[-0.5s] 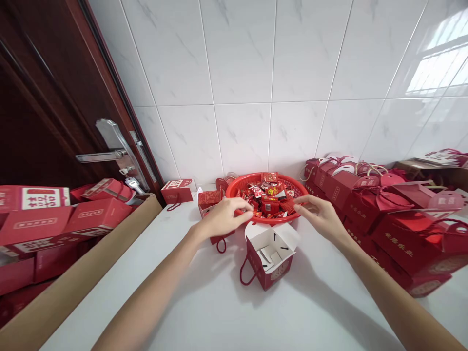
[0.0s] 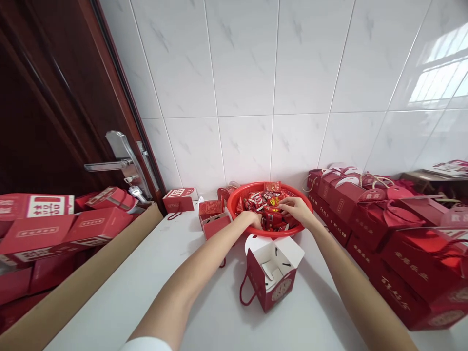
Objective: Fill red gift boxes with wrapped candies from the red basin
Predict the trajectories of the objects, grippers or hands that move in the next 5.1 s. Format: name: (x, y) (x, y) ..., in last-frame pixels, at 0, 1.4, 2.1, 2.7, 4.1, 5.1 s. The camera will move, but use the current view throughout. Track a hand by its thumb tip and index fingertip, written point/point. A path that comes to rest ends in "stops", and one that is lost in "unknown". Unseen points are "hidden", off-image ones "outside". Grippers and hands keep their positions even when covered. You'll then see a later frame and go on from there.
left hand: (266, 236)/(266, 226) (275, 209)/(271, 208) (274, 200)/(271, 202) (269, 193)/(269, 201) (274, 210)/(272, 208) (269, 209)/(271, 193)
right hand: (277, 206)/(279, 207) (272, 207)/(275, 209) (272, 219)/(270, 216) (274, 207)/(277, 210) (274, 204)/(276, 201) (276, 199)/(276, 198)

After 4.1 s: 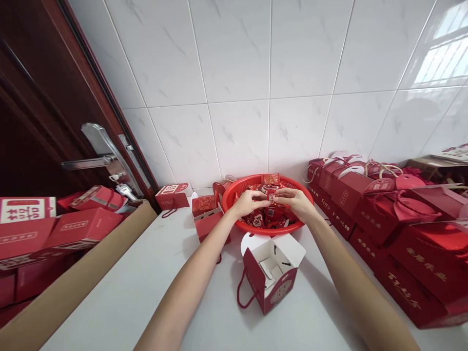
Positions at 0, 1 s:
left hand: (272, 204)/(270, 202) (267, 203)/(269, 187)

